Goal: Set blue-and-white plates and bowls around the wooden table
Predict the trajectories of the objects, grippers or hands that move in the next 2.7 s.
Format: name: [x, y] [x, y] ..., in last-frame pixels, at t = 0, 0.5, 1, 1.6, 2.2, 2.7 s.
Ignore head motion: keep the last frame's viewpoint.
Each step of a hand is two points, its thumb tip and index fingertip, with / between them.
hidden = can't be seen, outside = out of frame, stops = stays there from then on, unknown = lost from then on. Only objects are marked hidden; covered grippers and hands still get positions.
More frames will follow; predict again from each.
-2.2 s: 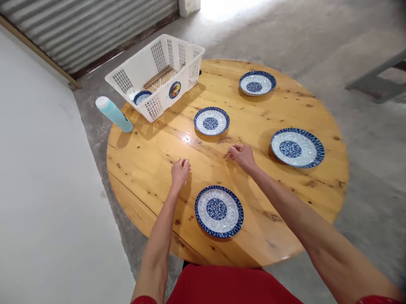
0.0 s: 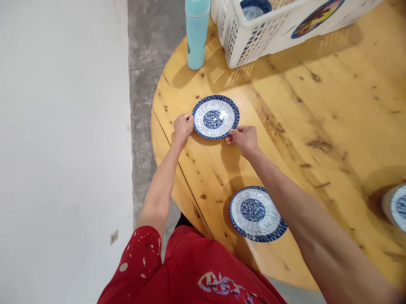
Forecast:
blue-and-white plate: [216, 117] [198, 121] [195, 119] stops
left hand: [192, 116]/[193, 123] [176, 120]/[174, 126] [172, 117]/[169, 125] [169, 123]/[171, 132] [177, 123]/[176, 128] [175, 122]/[175, 126]
right hand: [228, 131]/[229, 134] [209, 135]/[211, 138] [206, 134]/[206, 138] [262, 179]/[262, 178] [287, 225]/[285, 222] [283, 231]/[283, 228]

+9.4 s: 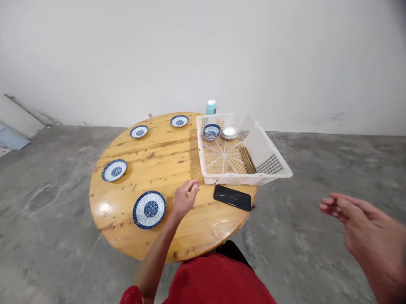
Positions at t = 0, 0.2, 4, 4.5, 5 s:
stack of blue-and-white bowls: [212, 133] [212, 133] [162, 152] stops
left hand: [196, 186]/[201, 185] [195, 159]/[198, 156] [158, 153]/[160, 154] [155, 151]/[155, 153] [142, 153]/[147, 154]
right hand: [331, 196]/[331, 199] [301, 156]/[299, 156] unknown

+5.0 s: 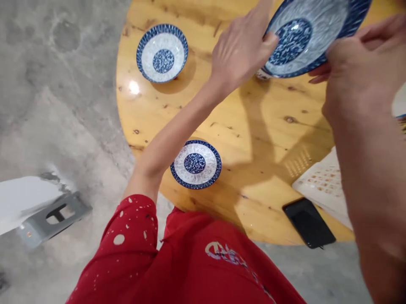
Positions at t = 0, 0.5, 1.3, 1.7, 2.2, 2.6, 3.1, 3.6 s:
blue-and-white bowl: [311, 32] [200, 163] [197, 164] stops
left hand: [255, 29]/[257, 40] [182, 164]/[182, 167] [179, 164]/[178, 166] [154, 189]/[156, 191] [160, 239]/[164, 238] [135, 225]/[139, 223] [73, 188]/[81, 185] [80, 148]/[87, 148]

